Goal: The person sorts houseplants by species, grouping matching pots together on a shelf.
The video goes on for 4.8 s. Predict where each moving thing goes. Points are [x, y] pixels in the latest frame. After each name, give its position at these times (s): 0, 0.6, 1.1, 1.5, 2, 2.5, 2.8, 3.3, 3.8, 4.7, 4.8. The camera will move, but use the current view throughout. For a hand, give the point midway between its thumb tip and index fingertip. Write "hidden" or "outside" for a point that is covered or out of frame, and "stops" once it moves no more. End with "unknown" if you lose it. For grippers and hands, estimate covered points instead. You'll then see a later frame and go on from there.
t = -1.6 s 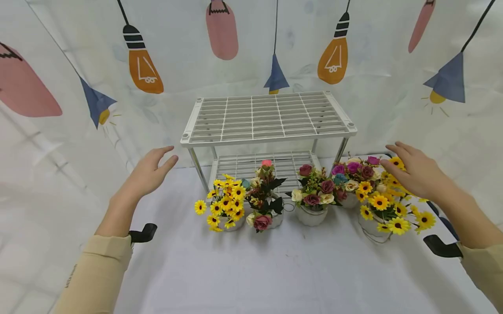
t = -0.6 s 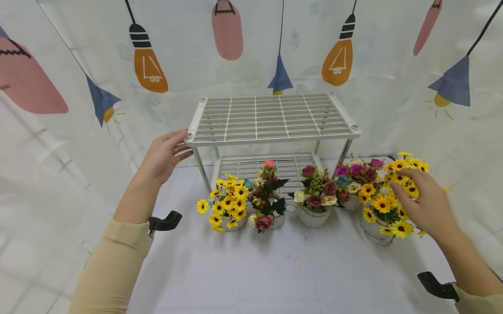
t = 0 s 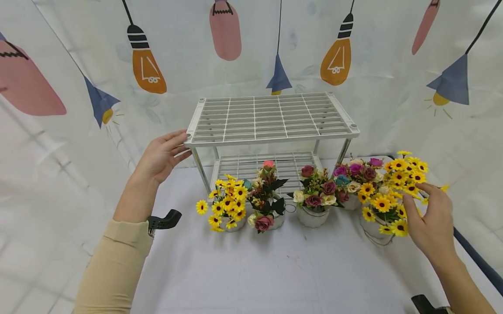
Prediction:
sunflowers in white pot with twine bow: [382, 215] [382, 215] [382, 215] [384, 214] [384, 214] [384, 214] [386, 214] [394, 211] [408, 197] [368, 143] [358, 137]
right hand: [408, 191] [413, 218] [396, 227] [381, 225] [377, 220] [376, 216] [379, 218] [384, 224] [395, 206] [349, 158] [338, 151]

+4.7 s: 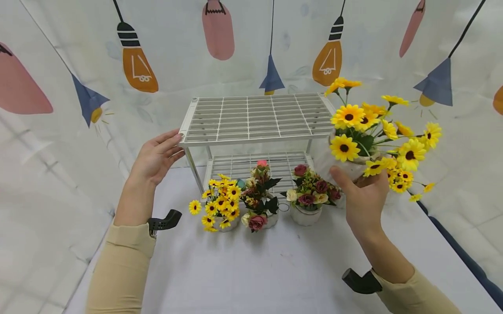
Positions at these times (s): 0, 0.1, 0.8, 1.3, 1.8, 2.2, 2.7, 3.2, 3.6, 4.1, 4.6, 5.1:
sunflowers in white pot with twine bow: [359, 142] [350, 136] [273, 88] [233, 75] [218, 82] [209, 86] stops
right hand: [341, 156] [330, 150] [263, 110] [225, 98] [209, 98] [205, 100] [201, 102] [220, 103] [239, 112] [284, 131] [329, 152] [369, 173]

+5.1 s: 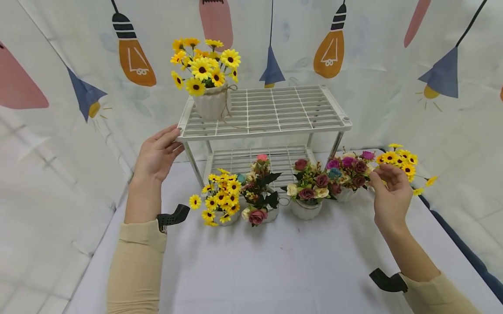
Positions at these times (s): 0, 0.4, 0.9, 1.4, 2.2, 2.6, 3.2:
right hand: [371, 168] [381, 185] [392, 191] [392, 187] stops

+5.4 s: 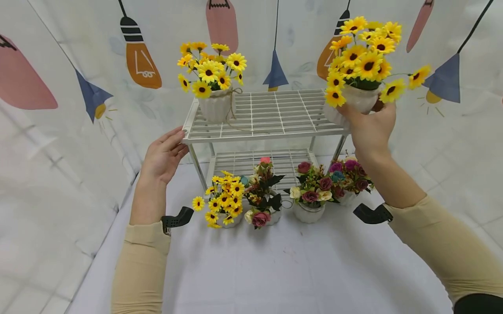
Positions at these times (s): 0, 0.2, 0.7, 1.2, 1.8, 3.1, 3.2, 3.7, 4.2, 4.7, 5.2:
sunflowers in white ribbed pot: [358, 74] [336, 70] [291, 68] [267, 75] [264, 77] stops
right hand: [349, 85] [326, 82] [279, 79] [258, 89] [259, 89] [359, 133] [374, 139] [389, 177] [370, 194] [353, 195] [350, 192]

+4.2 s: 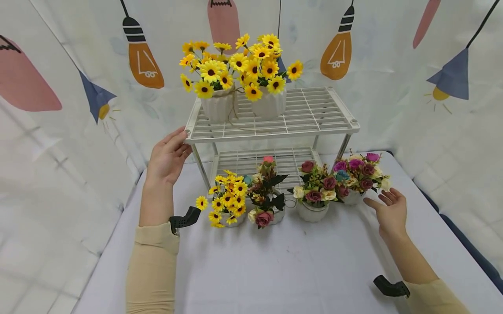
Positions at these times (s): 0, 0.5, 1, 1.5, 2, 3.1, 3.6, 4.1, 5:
magenta and cream roses in white pot: [358, 176] [358, 176] [357, 176] [359, 177] [368, 178] [414, 135] [411, 101] [386, 68] [329, 67]
right hand: [374, 194] [357, 195] [353, 191] [351, 190] [359, 189] [399, 146] [395, 117] [370, 88] [318, 82]

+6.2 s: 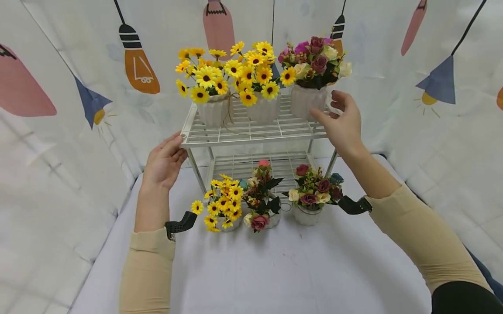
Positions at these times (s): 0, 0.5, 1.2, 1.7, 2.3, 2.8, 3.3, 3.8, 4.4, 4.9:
mauve, cream and blue roses in white pot: [310, 194] [310, 194] [310, 194] [310, 194] [311, 193] [311, 193] [314, 195] [311, 172] [303, 165] [304, 165]
right hand: [316, 97] [341, 126] [348, 193] [318, 211] [305, 203] [304, 203] [307, 203] [304, 180] [295, 170] [298, 171]

